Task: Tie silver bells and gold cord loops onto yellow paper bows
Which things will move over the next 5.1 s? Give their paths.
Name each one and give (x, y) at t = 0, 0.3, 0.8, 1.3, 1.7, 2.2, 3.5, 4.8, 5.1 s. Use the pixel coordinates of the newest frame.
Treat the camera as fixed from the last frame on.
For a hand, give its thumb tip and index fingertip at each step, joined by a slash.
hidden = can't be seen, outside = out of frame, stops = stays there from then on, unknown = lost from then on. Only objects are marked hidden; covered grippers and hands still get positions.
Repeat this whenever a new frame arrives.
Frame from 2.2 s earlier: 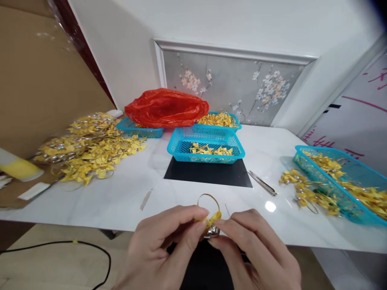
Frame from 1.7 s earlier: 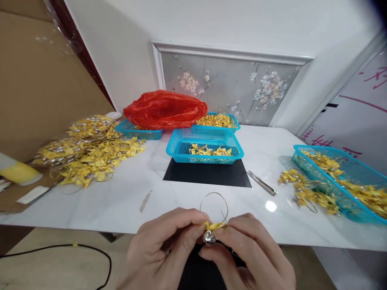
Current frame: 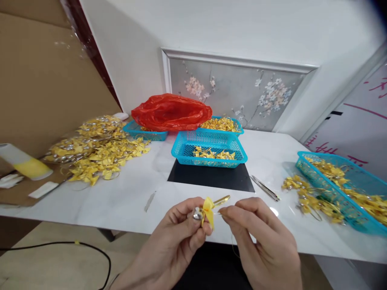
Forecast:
yellow bow with silver bell and gold loop: (207, 211) (195, 203) (203, 201) (211, 206) (211, 208) (210, 211) (212, 216) (215, 218) (209, 209)
sewing needle with thread: (217, 213) (211, 205) (217, 204) (219, 207) (219, 209) (220, 212) (221, 216) (216, 230) (211, 243)
left hand: (208, 218)/(201, 205) (199, 221)/(195, 205) (202, 211)/(198, 197) (210, 212)/(203, 201) (208, 211)/(207, 206) (205, 216)/(204, 215) (207, 220)/(206, 215) (207, 222)/(214, 220) (201, 213)/(209, 214)
right hand: (233, 217)/(222, 216) (232, 211)/(217, 210) (235, 209)/(220, 212) (238, 213)/(224, 212) (234, 215)/(220, 214) (226, 216)/(215, 217) (226, 221)/(214, 225) (231, 221)/(222, 229) (216, 240)/(208, 254)

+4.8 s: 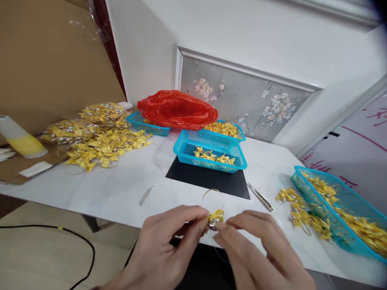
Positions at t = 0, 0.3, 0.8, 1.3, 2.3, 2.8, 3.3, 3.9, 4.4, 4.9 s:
yellow bow with silver bell and gold loop: (215, 219) (208, 210) (183, 187) (207, 204) (210, 205) (210, 205) (209, 207) (211, 211) (217, 218) (215, 227)
sewing needle with thread: (215, 230) (208, 244) (229, 227) (247, 213) (219, 218) (219, 212) (218, 212) (217, 219) (215, 230) (214, 240)
left hand: (205, 222)/(213, 221) (200, 212)/(208, 215) (177, 188)/(180, 190) (196, 206)/(207, 211) (208, 211)/(206, 202) (209, 213)/(210, 203) (210, 216)/(210, 205) (202, 222)/(208, 219) (204, 225)/(213, 218) (211, 234)/(216, 233)
right hand: (230, 223)/(222, 230) (213, 241)/(205, 254) unknown

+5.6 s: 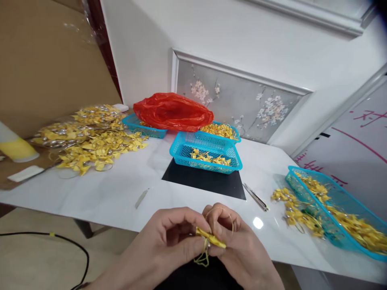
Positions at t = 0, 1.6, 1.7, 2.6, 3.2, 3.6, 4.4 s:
yellow bow with silver bell and gold loop: (210, 238) (206, 235) (207, 232) (208, 225) (208, 217) (214, 222) (209, 220)
sewing needle with thread: (213, 229) (313, 215) (312, 216) (220, 219) (207, 201) (207, 192) (203, 191)
left hand: (213, 239)/(213, 240) (212, 242)/(207, 230) (213, 241)/(209, 228) (197, 204)/(207, 203) (208, 213)/(209, 204) (204, 217)/(205, 207) (208, 213)/(208, 230)
right hand: (214, 226)/(217, 234) (321, 209)/(326, 215) (320, 208)/(330, 213) (230, 216)/(220, 220) (213, 198)/(203, 207) (213, 191)/(205, 197) (211, 192)/(199, 196)

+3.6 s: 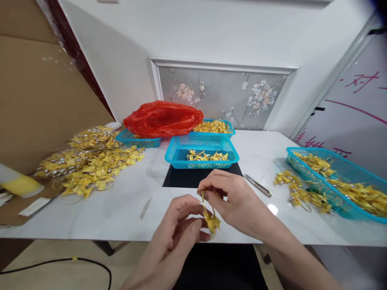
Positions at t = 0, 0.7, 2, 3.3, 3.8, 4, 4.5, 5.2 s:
yellow bow with silver bell and gold loop: (211, 221) (206, 219) (193, 212) (157, 187) (188, 201) (188, 206) (187, 213) (187, 214)
sewing needle with thread: (201, 193) (197, 193) (200, 221) hidden (201, 251) (193, 209) stops
left hand: (199, 218)/(201, 207) (204, 213)/(208, 229) (188, 215)/(195, 211) (159, 193)/(159, 195) (184, 205)/(190, 208) (185, 209)/(192, 213) (184, 211)/(188, 212) (182, 210)/(189, 215)
right hand: (208, 190)/(199, 198) (205, 192)/(193, 198) (205, 220)/(199, 233) unknown

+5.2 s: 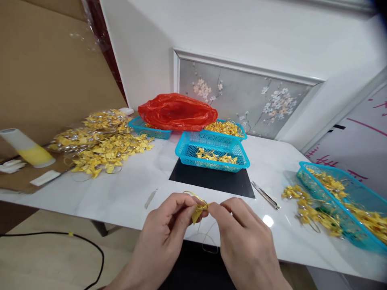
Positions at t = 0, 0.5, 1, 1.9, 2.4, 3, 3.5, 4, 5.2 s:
yellow bow with silver bell and gold loop: (198, 210) (200, 214) (202, 202) (189, 202) (197, 203) (209, 213) (212, 227) (210, 214) (207, 215)
sewing needle with thread: (207, 208) (204, 211) (201, 213) (284, 215) (325, 216) (263, 203) (213, 211) (212, 207) (208, 210)
left hand: (194, 205)/(200, 211) (201, 209)/(209, 217) (197, 210)/(207, 212) (180, 195)/(183, 206) (183, 197)/(186, 212) (198, 208)/(202, 224) (202, 216)/(201, 235) (200, 214)/(203, 220) (199, 210)/(195, 204)
right hand: (226, 212)/(207, 210) (214, 213)/(204, 212) (213, 215)/(200, 212) unknown

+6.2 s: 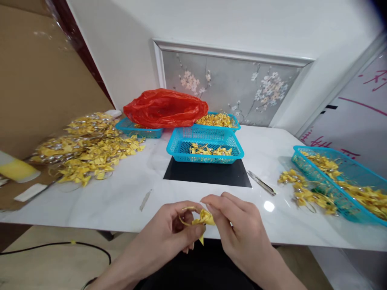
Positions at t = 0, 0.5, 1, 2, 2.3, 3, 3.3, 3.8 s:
yellow bow with silver bell and gold loop: (202, 219) (201, 224) (205, 225) (195, 215) (194, 215) (195, 208) (196, 205) (195, 202)
sewing needle with thread: (204, 202) (202, 205) (204, 207) (215, 216) (236, 212) (232, 197) (232, 197) hidden
metal thread snips: (262, 184) (262, 184) (262, 184) (262, 184) (262, 184) (262, 184) (255, 179) (245, 213)
left hand: (209, 225)/(210, 220) (207, 218)/(206, 235) (210, 222)/(215, 229) (193, 212)/(204, 217) (195, 212)/(203, 217) (197, 211)/(188, 204) (198, 210)/(199, 213) (198, 209)/(196, 205)
right hand: (213, 206)/(201, 205) (214, 209)/(199, 207) (216, 208)/(203, 211) (232, 219)/(213, 217) (254, 218)/(236, 209) (248, 185)/(244, 178) (258, 182)/(255, 181) (245, 197)/(235, 197)

